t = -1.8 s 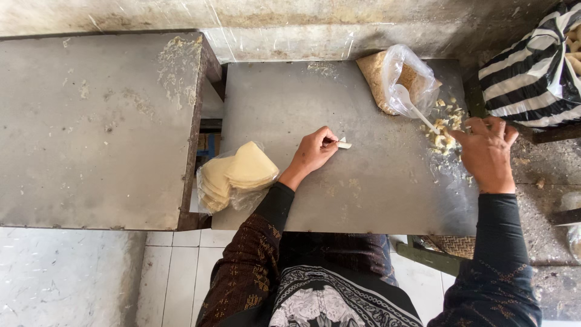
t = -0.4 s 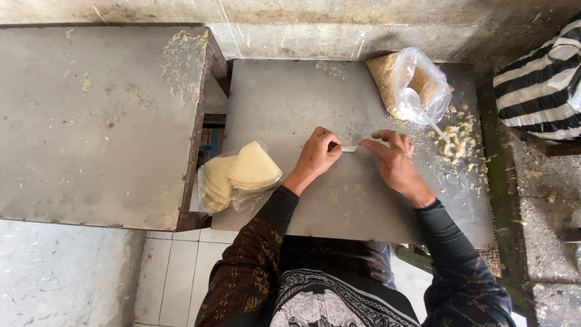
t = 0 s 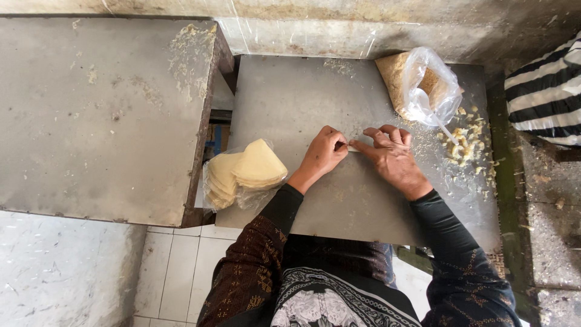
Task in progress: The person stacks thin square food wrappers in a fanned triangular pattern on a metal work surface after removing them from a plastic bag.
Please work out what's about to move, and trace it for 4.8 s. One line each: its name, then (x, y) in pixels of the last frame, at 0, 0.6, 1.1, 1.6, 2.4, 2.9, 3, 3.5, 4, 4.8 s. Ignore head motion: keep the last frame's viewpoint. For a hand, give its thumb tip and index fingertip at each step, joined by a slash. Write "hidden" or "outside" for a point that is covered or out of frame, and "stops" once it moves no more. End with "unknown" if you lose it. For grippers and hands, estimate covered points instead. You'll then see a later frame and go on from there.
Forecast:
small rolled spring roll: (353, 148) (353, 148) (346, 144) (347, 135) (351, 132) (357, 135) (358, 135) (347, 124) (349, 129) (395, 135)
left hand: (345, 146)/(343, 142) (345, 146)/(343, 143) (339, 137)/(341, 132) (341, 138)/(341, 130) (347, 133)/(346, 124) (348, 133)/(348, 130) (349, 133)/(349, 131) (338, 123)/(338, 127) (342, 127)/(338, 129) (350, 137)/(355, 140)
right hand: (374, 154)/(352, 143) (370, 150)/(363, 137) (363, 153)/(351, 139) (364, 143)/(352, 126) (359, 139)/(356, 128) (357, 143)/(358, 129) (357, 143)/(358, 129) (373, 136)/(367, 127) (374, 146)/(364, 140) (407, 139)/(412, 134)

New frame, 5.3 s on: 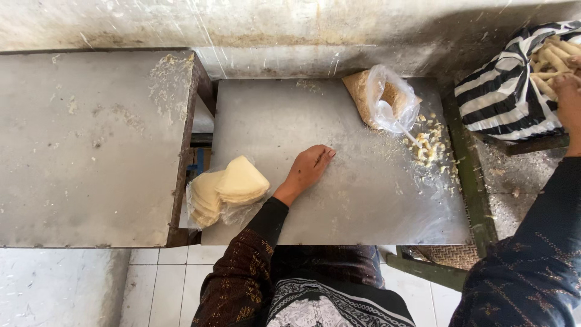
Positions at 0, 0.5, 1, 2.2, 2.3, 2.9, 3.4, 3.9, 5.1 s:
clear plastic bag of wrappers: (227, 191) (227, 191) (227, 191) (241, 186) (244, 186) (271, 185) (280, 203) (280, 216) (285, 208)
left hand: (333, 152)/(329, 159) (336, 150)/(333, 155) (340, 153)/(335, 154) (242, 204)/(225, 175) (244, 203)/(226, 176) (255, 178)/(249, 166) (248, 191)/(243, 178) (302, 283)/(284, 255) (326, 270)/(312, 253)
right hand: (550, 84)/(542, 85) (547, 79)/(541, 82) (542, 97)/(541, 100) (262, 229)/(253, 216) (262, 217)/(258, 213) (321, 188)/(316, 186) (361, 210)/(357, 209) (388, 260)/(382, 237) (332, 298)/(332, 288)

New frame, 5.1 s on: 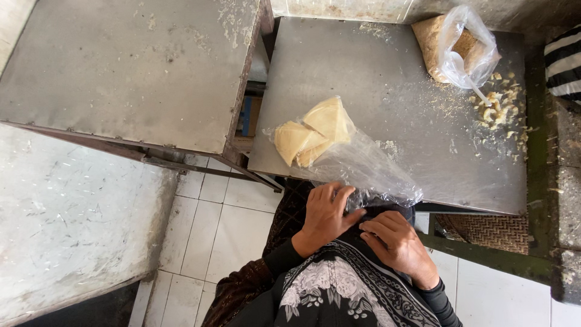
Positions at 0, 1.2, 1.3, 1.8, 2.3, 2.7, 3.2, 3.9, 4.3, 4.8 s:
clear plastic bag of wrappers: (329, 145) (321, 148) (322, 148) (321, 145) (328, 146) (329, 145) (329, 142) (321, 151) (314, 158) (316, 157)
stack of triangular wrappers: hidden hidden hidden hidden (296, 133) (323, 149) (408, 211) (432, 150) (437, 152) (437, 152)
left hand: (362, 209)/(350, 190) (347, 235)/(337, 235) (348, 235)/(338, 235) (343, 230)/(334, 229) (328, 202)/(309, 182) (319, 175)/(299, 150) (346, 177)/(348, 157) (301, 162)/(303, 152) (307, 188)/(307, 173) (340, 197)/(326, 173)
right hand: (362, 237)/(364, 226) (320, 181)/(306, 165) (307, 170)/(294, 156) (291, 154)/(283, 145) (300, 132)/(300, 124) (339, 141)/(335, 134) (423, 199)/(416, 192) (414, 154)/(439, 129) (339, 196)/(334, 179) (336, 172)/(338, 158)

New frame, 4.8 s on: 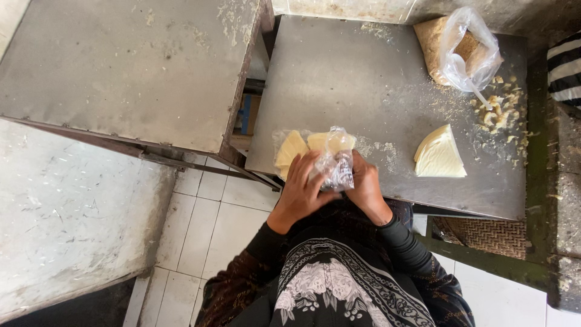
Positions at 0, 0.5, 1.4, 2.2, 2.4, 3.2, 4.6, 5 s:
clear plastic bag of wrappers: (316, 156) (316, 145) (313, 151) (279, 147) (277, 146) (266, 144) stops
stack of triangular wrappers: (439, 154) (439, 154) (439, 154) (439, 154) (439, 154) (435, 147) (367, 53) (364, 60)
left hand: (339, 197)/(326, 172) (321, 138)/(307, 127) (305, 153)/(300, 140) (271, 174)/(271, 167) (281, 166)/(278, 158) (390, 123)/(383, 121) (337, 71)/(361, 69) (351, 72)/(356, 64)
right hand: (336, 172)/(338, 157) (323, 140)/(331, 114) (330, 146)/(328, 127) (384, 159)/(394, 138) (439, 158)/(461, 142) (433, 151)/(452, 138) (355, 97)/(363, 74) (383, 82)/(398, 66)

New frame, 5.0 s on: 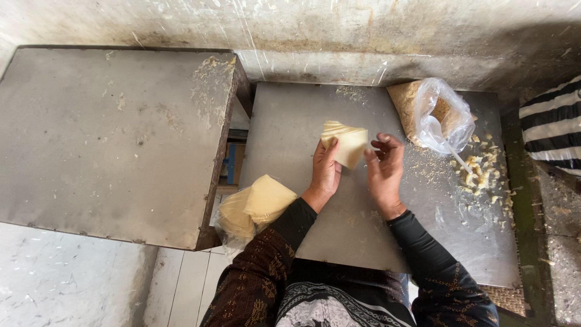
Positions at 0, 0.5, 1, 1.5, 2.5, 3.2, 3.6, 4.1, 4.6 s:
stack of triangular wrappers: (345, 143) (351, 145) (351, 156) (362, 157) (365, 146) (374, 147) (358, 138) stops
left hand: (335, 140)/(339, 130) (342, 141)/(335, 132) (347, 149)/(361, 158) (355, 153)/(368, 167) (359, 151)/(359, 141) (355, 150)/(339, 129) (348, 145)/(351, 136) (345, 143)/(349, 134) (342, 143)/(347, 134)
right hand: (367, 151)/(381, 136) (375, 151)/(390, 127) (365, 153)/(387, 122) (370, 151)/(386, 125) (382, 139)/(397, 124) (373, 148)/(393, 128) (366, 153)/(386, 127) (365, 152)/(379, 130) (360, 153)/(368, 140)

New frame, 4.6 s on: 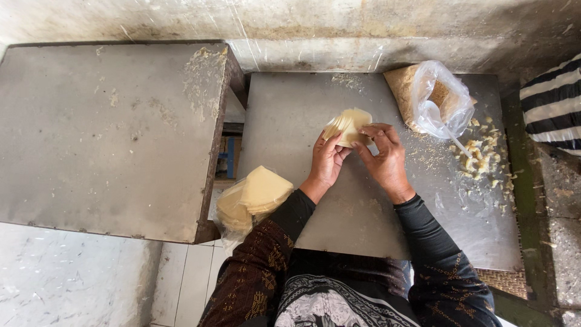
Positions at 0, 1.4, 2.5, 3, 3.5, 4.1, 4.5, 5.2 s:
stack of triangular wrappers: (349, 127) (337, 131) (307, 119) (318, 120) (323, 115) (321, 118) (317, 120) (311, 120)
single thin triangular wrapper: hidden (362, 130) (336, 90) stops
single thin triangular wrapper: hidden hidden hidden hidden hidden (343, 115) (359, 89) (339, 96)
left hand: (338, 133)/(342, 123) (341, 132)/(333, 123) (308, 119)/(300, 116) (316, 118)/(310, 115) (315, 121)/(320, 111) (327, 120)/(318, 112) (318, 119)/(309, 113) (312, 118)/(304, 114)
right hand: (356, 143)/(363, 129) (369, 133)/(368, 126) (335, 104)/(333, 98) (351, 98)/(351, 87) (336, 126)/(337, 113) (351, 116)/(349, 110) (364, 93)/(361, 92) (343, 111)/(337, 102)

